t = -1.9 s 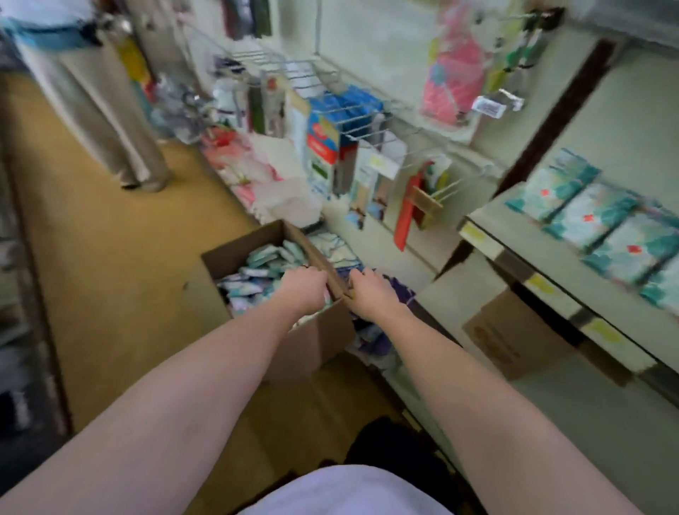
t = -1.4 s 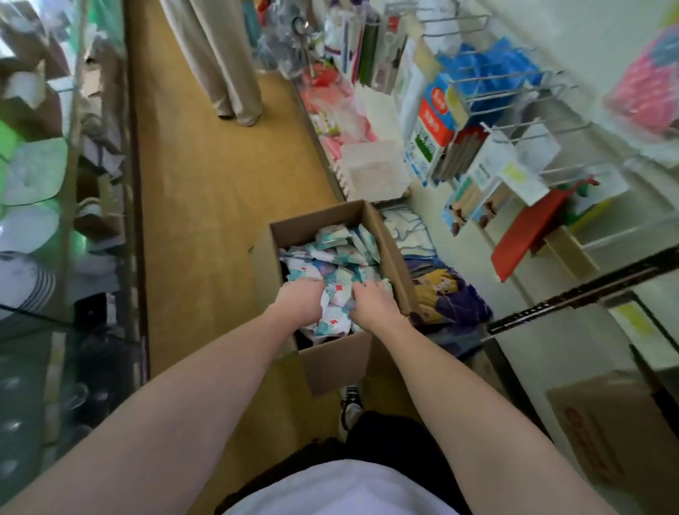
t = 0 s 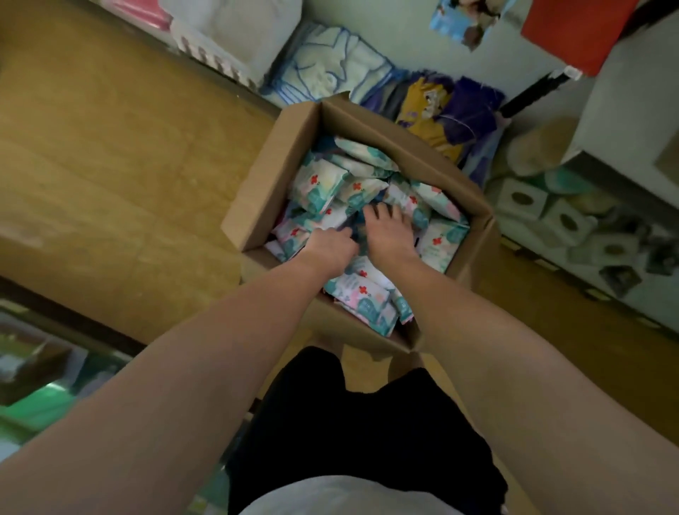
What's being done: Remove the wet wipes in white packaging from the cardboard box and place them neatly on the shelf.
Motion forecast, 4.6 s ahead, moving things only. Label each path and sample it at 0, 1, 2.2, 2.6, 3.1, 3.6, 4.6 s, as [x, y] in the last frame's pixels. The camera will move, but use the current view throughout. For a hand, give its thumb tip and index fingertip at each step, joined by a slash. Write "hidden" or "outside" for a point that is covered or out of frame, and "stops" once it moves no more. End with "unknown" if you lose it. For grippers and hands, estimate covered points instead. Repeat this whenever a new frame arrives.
white and teal wet wipes pack: [331, 221] [423, 240] outside outside outside outside outside
white and teal wet wipes pack: [403, 202] [467, 220] outside outside outside outside outside
left hand: [339, 255]/[348, 249] [449, 238]/[455, 223] outside outside outside outside outside
right hand: [376, 242]/[372, 210] [515, 259]/[525, 248] outside outside outside outside outside

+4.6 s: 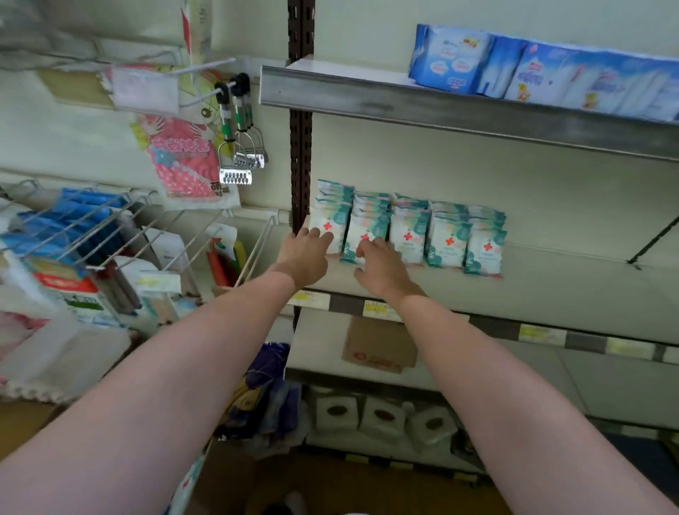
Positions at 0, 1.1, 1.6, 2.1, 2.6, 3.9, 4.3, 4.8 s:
white and teal wet wipes pack: hidden hidden hidden hidden hidden [98, 511] [195, 420] [327, 345]
white and teal wet wipes pack: hidden hidden hidden hidden hidden [134, 458] [245, 388] [373, 324]
left hand: [320, 256]/[326, 238] outside outside outside outside [97, 475]/[90, 475] [198, 391]/[195, 388] [338, 321]/[335, 314]
right hand: [359, 268]/[359, 256] outside/[185, 507] outside outside outside [137, 453]/[145, 439] [249, 392]/[254, 373] [380, 334]/[391, 318]

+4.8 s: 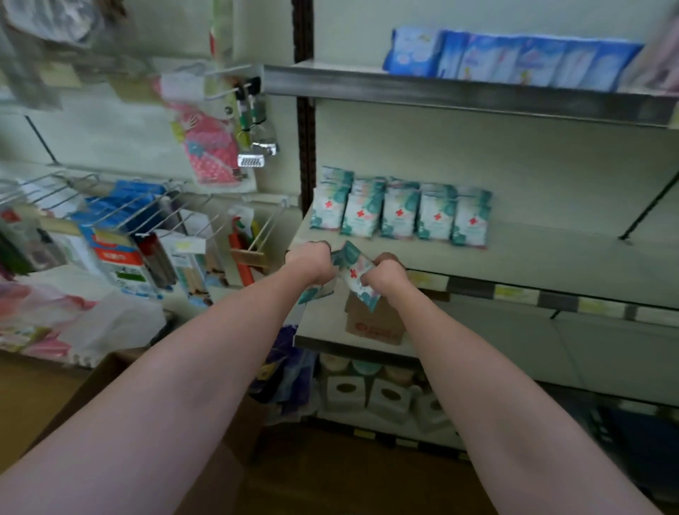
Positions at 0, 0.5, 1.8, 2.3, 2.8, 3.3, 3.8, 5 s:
white and teal wet wipes pack: [317, 287] [406, 255] [400, 240] [403, 222] [397, 219] [402, 216] [403, 227] [401, 223]
white and teal wet wipes pack: [358, 274] [452, 252] [450, 237] [449, 242] [439, 230] [436, 224] stops
left hand: [326, 267]/[325, 264] [407, 249]/[412, 241] [402, 224]/[407, 223] [400, 211]/[407, 202] [402, 212]/[397, 203] [399, 214]/[401, 190] [397, 219]/[402, 197] [356, 242]/[359, 232]
right hand: [362, 281]/[373, 270] [447, 245]/[452, 242] [447, 236]/[452, 217] [451, 240]/[442, 223] [444, 224]/[434, 212] [444, 215]/[437, 200] [443, 218]/[439, 198] [395, 255]/[394, 248]

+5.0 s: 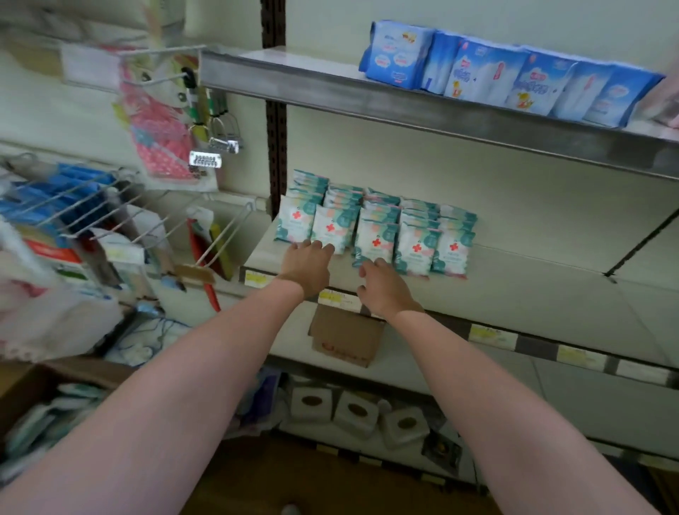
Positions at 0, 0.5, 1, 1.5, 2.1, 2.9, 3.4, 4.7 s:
white and teal wet wipes pack: hidden hidden hidden hidden hidden outside [46, 481] [340, 300]
white and teal wet wipes pack: hidden hidden hidden hidden hidden [95, 496] [94, 442] [385, 297]
left hand: [319, 267]/[324, 254] [194, 382]/[196, 370] [21, 501]/[33, 488] outside/[7, 513] outside/[27, 510] outside/[35, 504] [30, 458]/[48, 443] [338, 283]/[348, 269]
right hand: [363, 284]/[362, 275] [251, 379]/[251, 364] [116, 473]/[122, 445] [80, 492]/[85, 473] [82, 514]/[74, 492] [83, 483]/[72, 466] [97, 425]/[99, 418] [383, 296]/[401, 281]

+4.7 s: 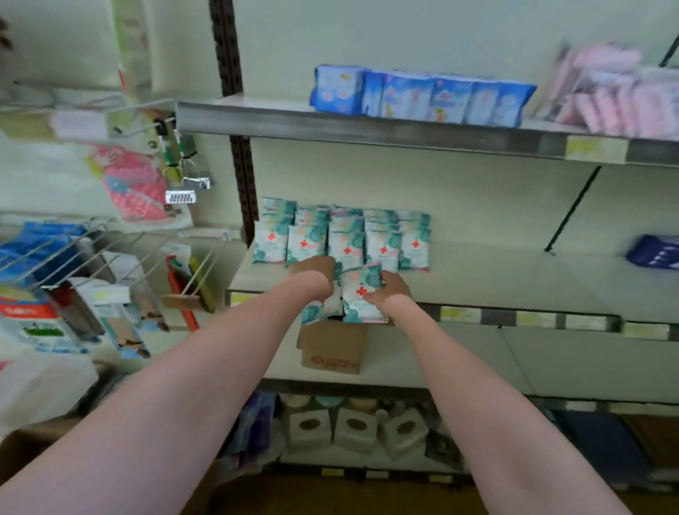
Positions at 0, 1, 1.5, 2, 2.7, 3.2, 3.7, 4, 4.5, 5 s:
white and teal wet wipes pack: [323, 302] [386, 259] [390, 256] [381, 262] [289, 265] [262, 264] [259, 254] [263, 253] [271, 248] [266, 247]
white and teal wet wipes pack: [363, 294] [419, 266] [416, 259] stops
left hand: [318, 285]/[325, 273] [392, 252]/[397, 228] [397, 248]/[398, 227] [380, 256]/[379, 251] [284, 263]/[283, 256] [265, 252]/[270, 240] [256, 250]/[264, 230] [257, 250]/[258, 228] [264, 244]/[263, 223] [250, 246]/[255, 226]
right hand: [360, 292]/[374, 278] [422, 265]/[433, 258] [420, 256]/[433, 248] [407, 255]/[410, 252] [322, 261]/[324, 253] [303, 268]/[304, 256] [296, 267]/[299, 255] [297, 262]/[301, 251] [299, 264]/[303, 248] [280, 265]/[286, 258]

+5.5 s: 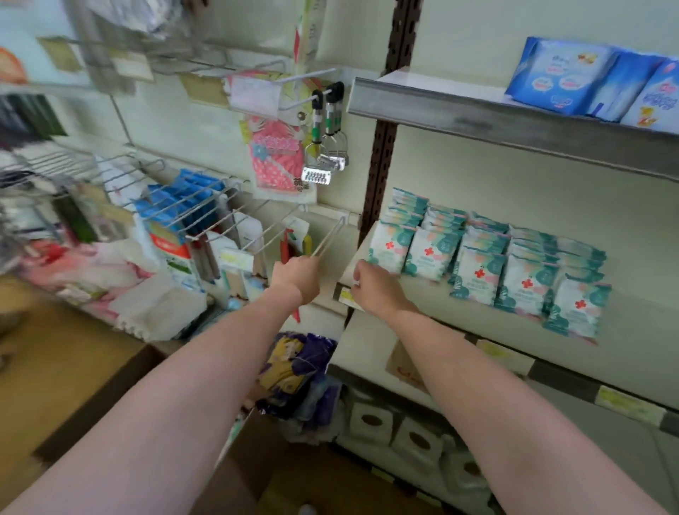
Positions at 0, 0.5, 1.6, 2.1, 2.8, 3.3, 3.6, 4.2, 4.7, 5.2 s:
white and teal wet wipes pack: hidden hidden [136, 397] [136, 397] [135, 396] [144, 393] [179, 406] [280, 375] [382, 311] [443, 284]
white and teal wet wipes pack: hidden hidden hidden hidden [169, 368] [166, 380] [207, 400] [330, 391] [437, 334] [498, 305]
left hand: [309, 275]/[316, 271] [247, 376]/[248, 373] [99, 446]/[102, 442] [123, 406]/[122, 392] [112, 408]/[114, 379] [118, 407]/[126, 405] [156, 398]/[174, 385] [279, 363]/[295, 354] [385, 297]/[401, 284] [445, 274]/[461, 262]
right hand: [356, 285]/[358, 280] [293, 377]/[297, 370] [162, 419]/[167, 411] [160, 388]/[160, 376] [168, 383]/[157, 371] [171, 378]/[168, 383] [211, 392]/[215, 397] [341, 382]/[335, 361] [457, 328]/[442, 297] [509, 289]/[506, 269]

